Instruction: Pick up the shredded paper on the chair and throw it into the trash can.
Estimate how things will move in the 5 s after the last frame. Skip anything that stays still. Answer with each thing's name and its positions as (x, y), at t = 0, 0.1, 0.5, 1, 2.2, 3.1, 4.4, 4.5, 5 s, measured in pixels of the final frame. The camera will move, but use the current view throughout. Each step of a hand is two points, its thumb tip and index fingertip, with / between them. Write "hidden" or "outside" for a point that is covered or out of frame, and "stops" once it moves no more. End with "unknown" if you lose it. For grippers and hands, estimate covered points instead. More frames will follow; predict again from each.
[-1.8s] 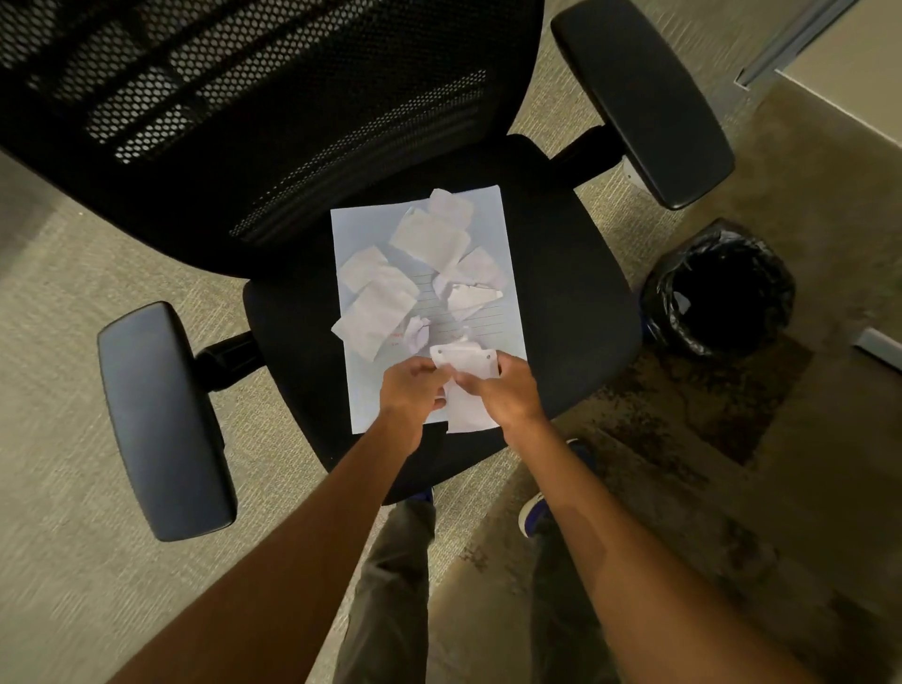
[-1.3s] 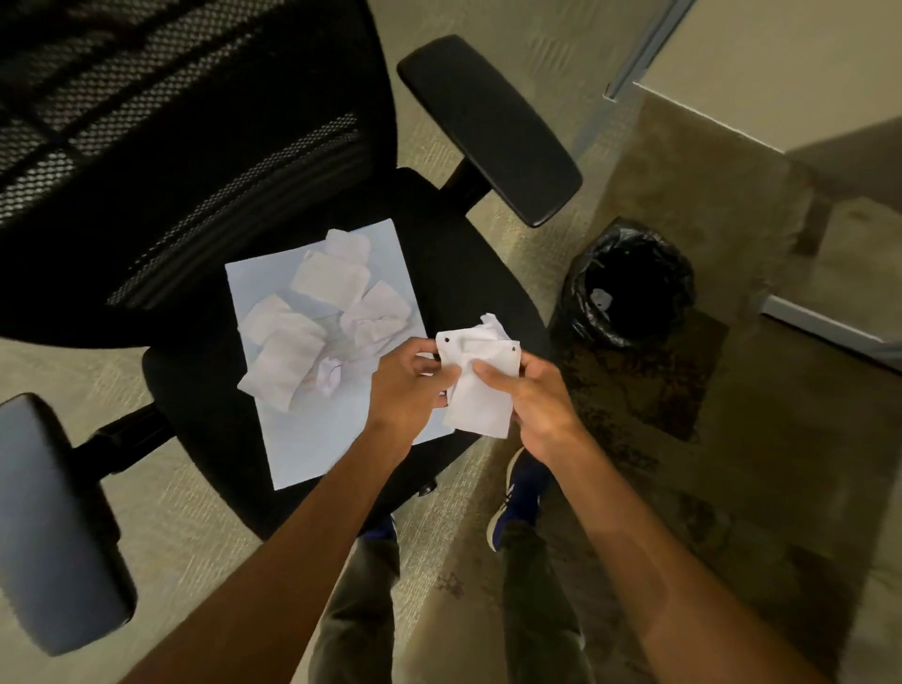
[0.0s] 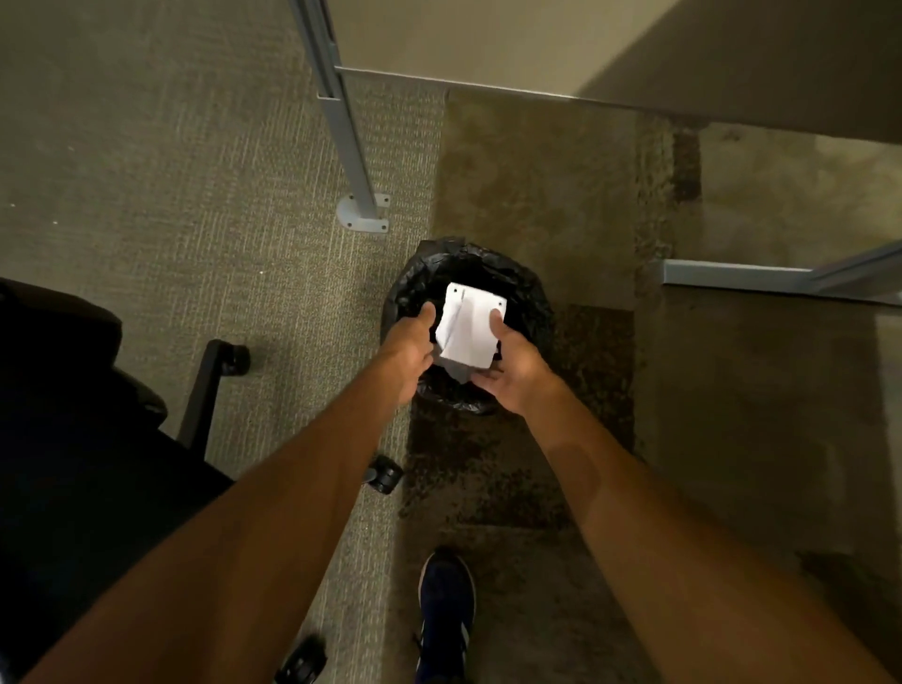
bunch of torn white paper scraps: (468, 330) (461, 330) (446, 323) stops
bunch of torn white paper scraps: outside outside outside outside outside outside (437, 402) (449, 390) (468, 335)
left hand: (438, 305)/(441, 322) (435, 309)/(431, 328) (405, 352)/(406, 349) outside outside outside (416, 394)/(414, 382) (433, 377)/(432, 367) (436, 282)/(446, 313)
right hand: (485, 315)/(479, 334) (499, 325)/(491, 343) (464, 380)/(459, 373) (72, 637)/(108, 547) outside outside (444, 406)/(459, 399) (457, 388)/(474, 385) (495, 325)/(499, 338)

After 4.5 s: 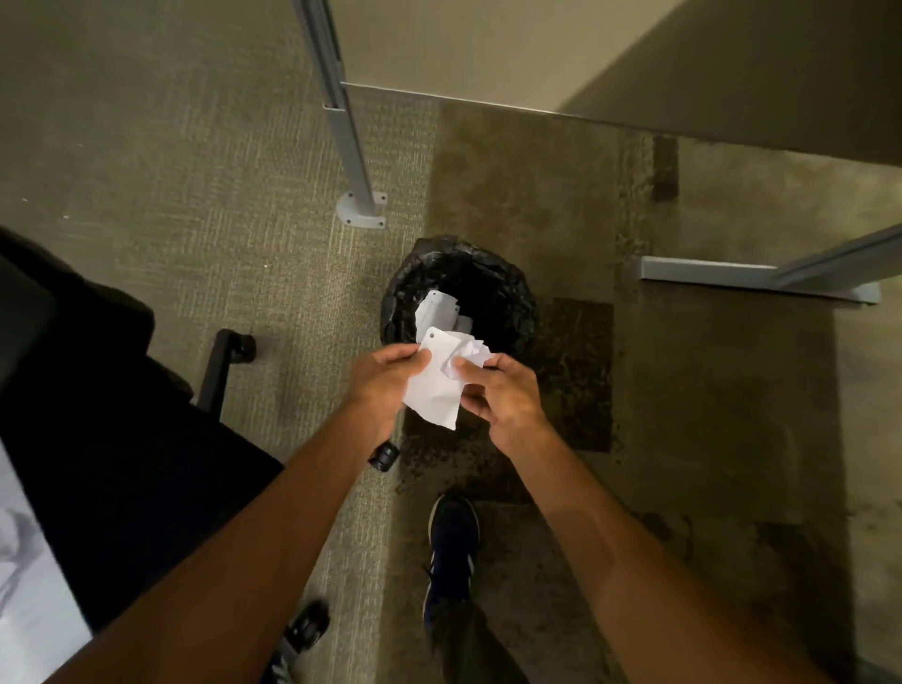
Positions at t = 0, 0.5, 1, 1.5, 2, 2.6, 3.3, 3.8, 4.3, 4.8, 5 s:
bunch of torn white paper scraps: (444, 372) (461, 324) (453, 316) stops
bunch of torn white paper scraps: (13, 550) (13, 550) (13, 550) (13, 550) (13, 550) (9, 489) outside outside (64, 524) (274, 458) (356, 425)
left hand: (431, 358)/(430, 350) (432, 276)/(441, 303) (416, 326)/(403, 309) (47, 550)/(45, 505) outside outside outside outside outside (174, 480)/(195, 465) (298, 417)/(307, 418)
right hand: (451, 367)/(465, 365) (485, 314)/(489, 326) (468, 359)/(465, 347) (171, 563)/(176, 539) outside outside/(25, 520) outside outside outside/(29, 556) (252, 500)/(278, 485) (356, 451)/(373, 440)

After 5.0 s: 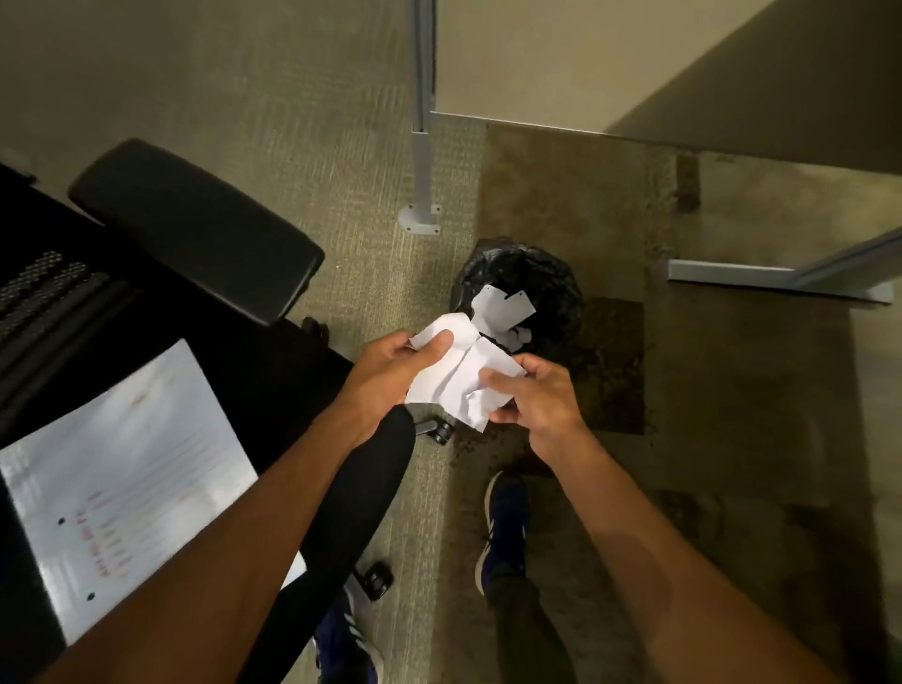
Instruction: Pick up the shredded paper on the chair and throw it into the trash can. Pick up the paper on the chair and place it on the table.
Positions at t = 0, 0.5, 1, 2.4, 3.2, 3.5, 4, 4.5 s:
bunch of torn white paper scraps: (461, 371) (512, 329) (511, 317) (501, 314) stops
white paper folder with red print: (141, 487) (141, 487) (141, 487) (141, 487) (141, 487) (171, 500) (159, 515) (140, 539)
left hand: (449, 341)/(448, 347) (507, 318)/(505, 312) (510, 296)/(508, 295) (353, 441)/(324, 386) (85, 585)/(49, 584) (76, 610)/(44, 616) (44, 609)/(45, 601) outside
right hand: (479, 375)/(487, 372) (539, 325)/(547, 330) (530, 309)/(539, 321) (415, 438)/(460, 386) (220, 532)/(265, 470) (226, 521)/(261, 474) (237, 509)/(233, 505) (213, 561)/(219, 555)

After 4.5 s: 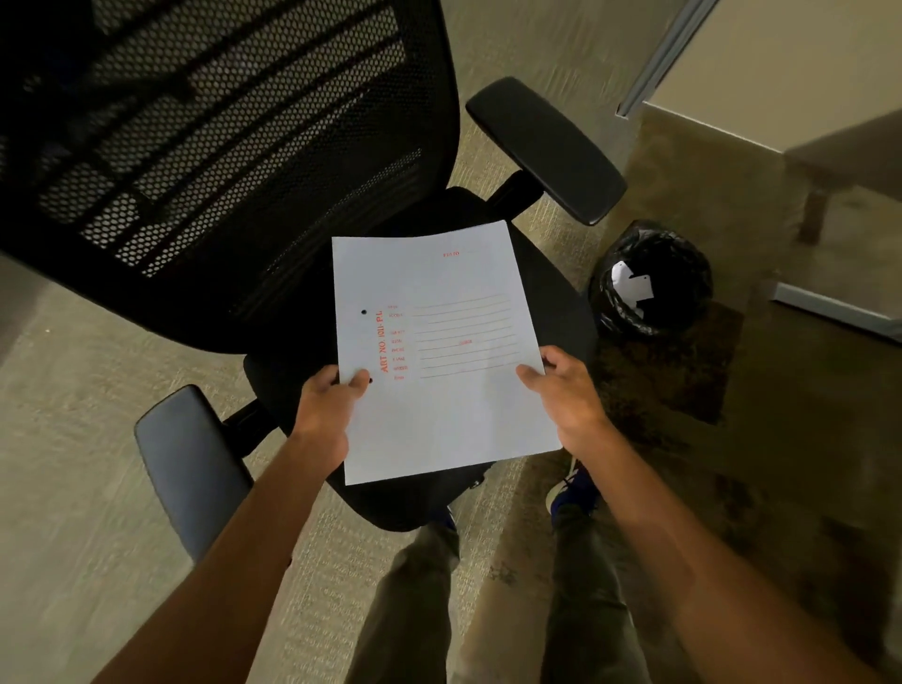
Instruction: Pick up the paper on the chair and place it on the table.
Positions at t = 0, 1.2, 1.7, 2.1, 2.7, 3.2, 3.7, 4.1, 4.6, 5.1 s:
white paper folder with red print: (438, 353) outside outside outside outside outside outside outside outside outside
left hand: (366, 374)/(366, 373) outside outside outside outside outside outside outside outside outside
right hand: (520, 368)/(519, 367) outside outside outside outside outside outside outside outside outside

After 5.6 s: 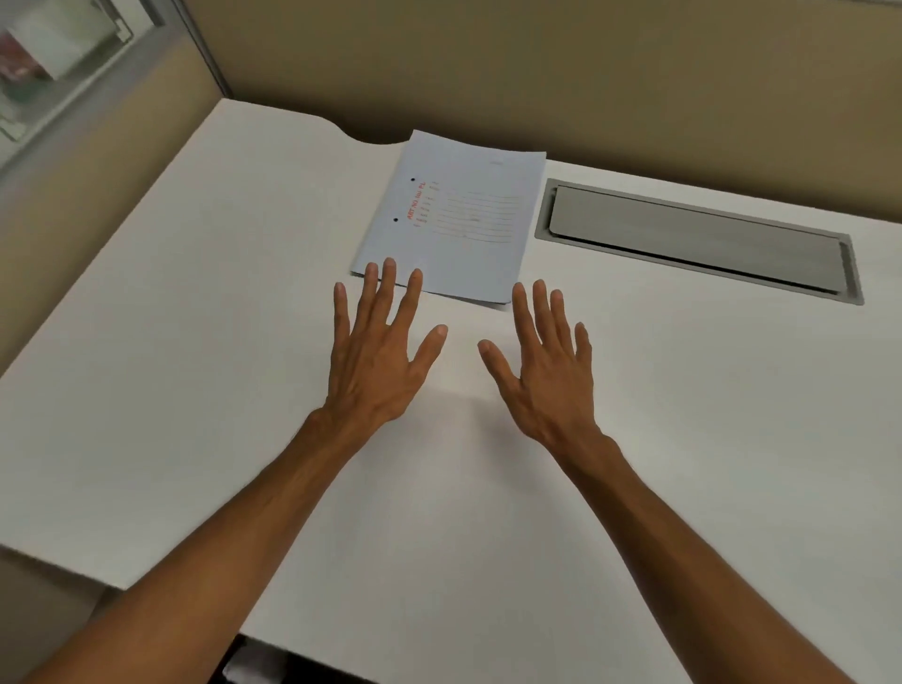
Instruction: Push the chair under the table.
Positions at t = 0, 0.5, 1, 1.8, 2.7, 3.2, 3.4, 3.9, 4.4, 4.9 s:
left hand: (443, 328)/(413, 272) (434, 449)/(385, 373) outside/(309, 639) unknown
right hand: (488, 342)/(524, 285) (486, 465)/(515, 383) outside/(477, 585) unknown

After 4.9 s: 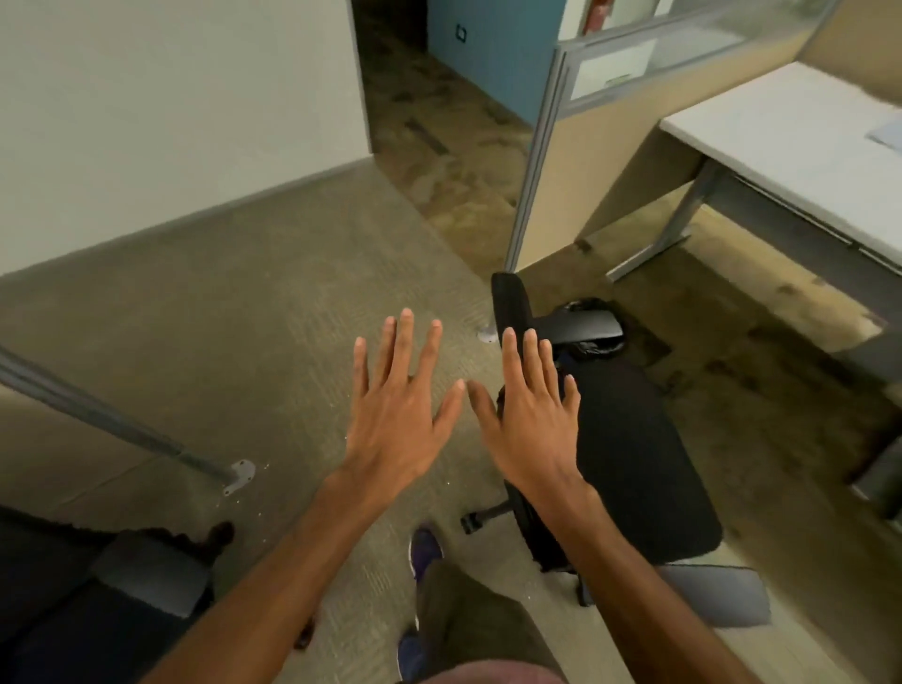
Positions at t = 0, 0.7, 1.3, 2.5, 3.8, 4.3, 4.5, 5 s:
black mesh-back office chair: (585, 451) (585, 451) (580, 451) (645, 454) (790, 459) (805, 430) (808, 414) (831, 394)
left hand: (461, 380)/(432, 318) (551, 306)/(569, 265) (553, 351)/(568, 349) (674, 381)/(636, 380) outside/(851, 413) outside outside outside
right hand: (475, 379)/(516, 329) (553, 322)/(608, 313) (559, 368)/(554, 404) (686, 402)/(664, 441) outside outside outside outside

